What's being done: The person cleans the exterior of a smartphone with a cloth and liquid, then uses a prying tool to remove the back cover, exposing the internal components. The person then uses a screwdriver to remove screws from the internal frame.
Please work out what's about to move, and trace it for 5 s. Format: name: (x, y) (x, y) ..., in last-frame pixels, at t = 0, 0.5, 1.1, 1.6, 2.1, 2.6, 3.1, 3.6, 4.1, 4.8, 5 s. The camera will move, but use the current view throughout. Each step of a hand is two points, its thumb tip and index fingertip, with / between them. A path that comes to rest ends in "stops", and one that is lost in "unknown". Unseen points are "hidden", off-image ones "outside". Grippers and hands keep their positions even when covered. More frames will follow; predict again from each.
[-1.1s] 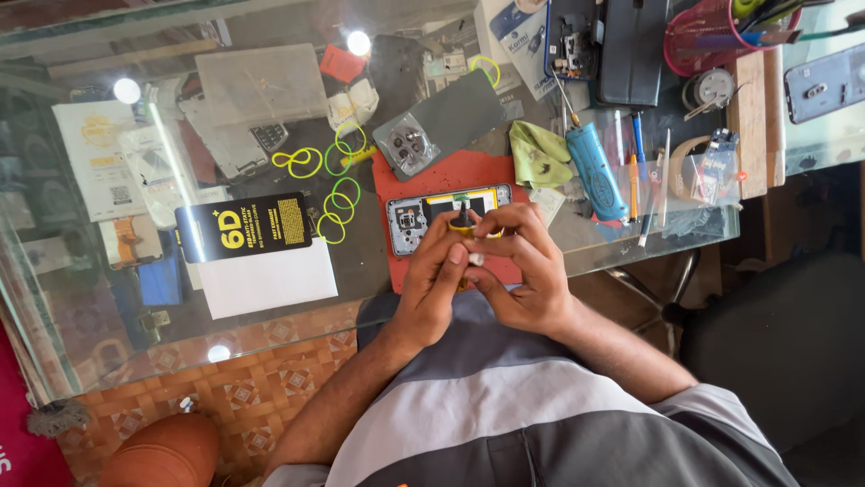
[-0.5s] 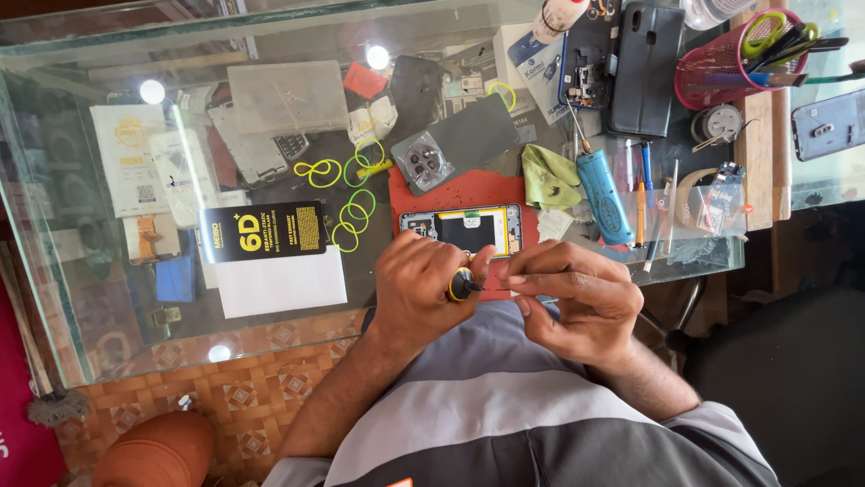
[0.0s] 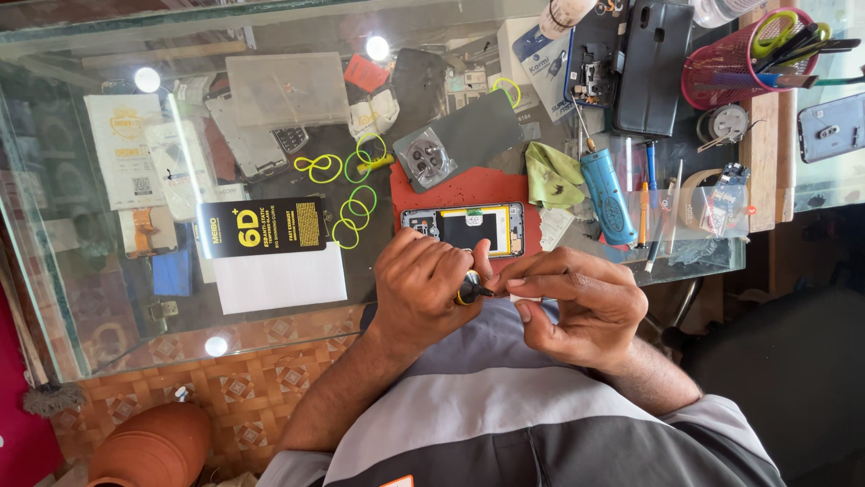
black and yellow glue tube: (468, 288) (476, 279) (494, 245) (829, 43) (773, 47) stops
dark green phone back cover: (458, 139) (458, 139) (458, 139) (458, 139) (458, 133) (456, 146) (460, 222) (497, 167) (446, 231) stops
left hand: (476, 279)/(456, 274) (484, 235)/(454, 274) (535, 247)/(527, 193) (454, 180)/(410, 87) (437, 180)/(423, 108) (410, 152)/(409, 124) (417, 196)/(416, 173) (256, 194)/(195, 179) (413, 282)/(378, 197) (408, 269)/(372, 193) (409, 268)/(373, 193)
right hand: (517, 295)/(513, 282) (502, 289)/(496, 271) (500, 266)/(532, 232) outside (806, 46)/(828, 28) unknown

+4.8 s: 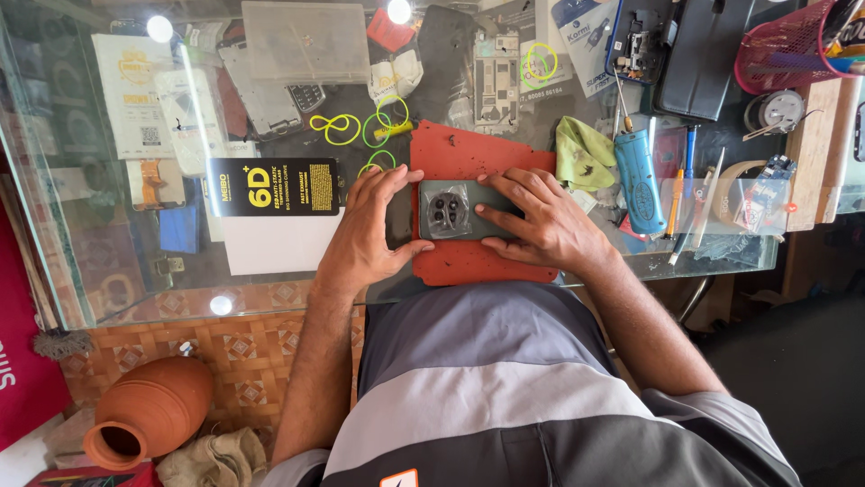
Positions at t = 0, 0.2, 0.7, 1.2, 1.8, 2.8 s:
left hand: (431, 248)/(401, 166) (432, 247)/(402, 166) (431, 239)/(403, 167) (421, 206)/(405, 161) (432, 179)/(413, 156) (474, 241)/(499, 198)
right hand: (489, 245)/(480, 210) (489, 246)/(478, 209) (488, 246)/(478, 210) (490, 246)/(480, 209) (489, 247)/(480, 211) (504, 237)/(500, 209)

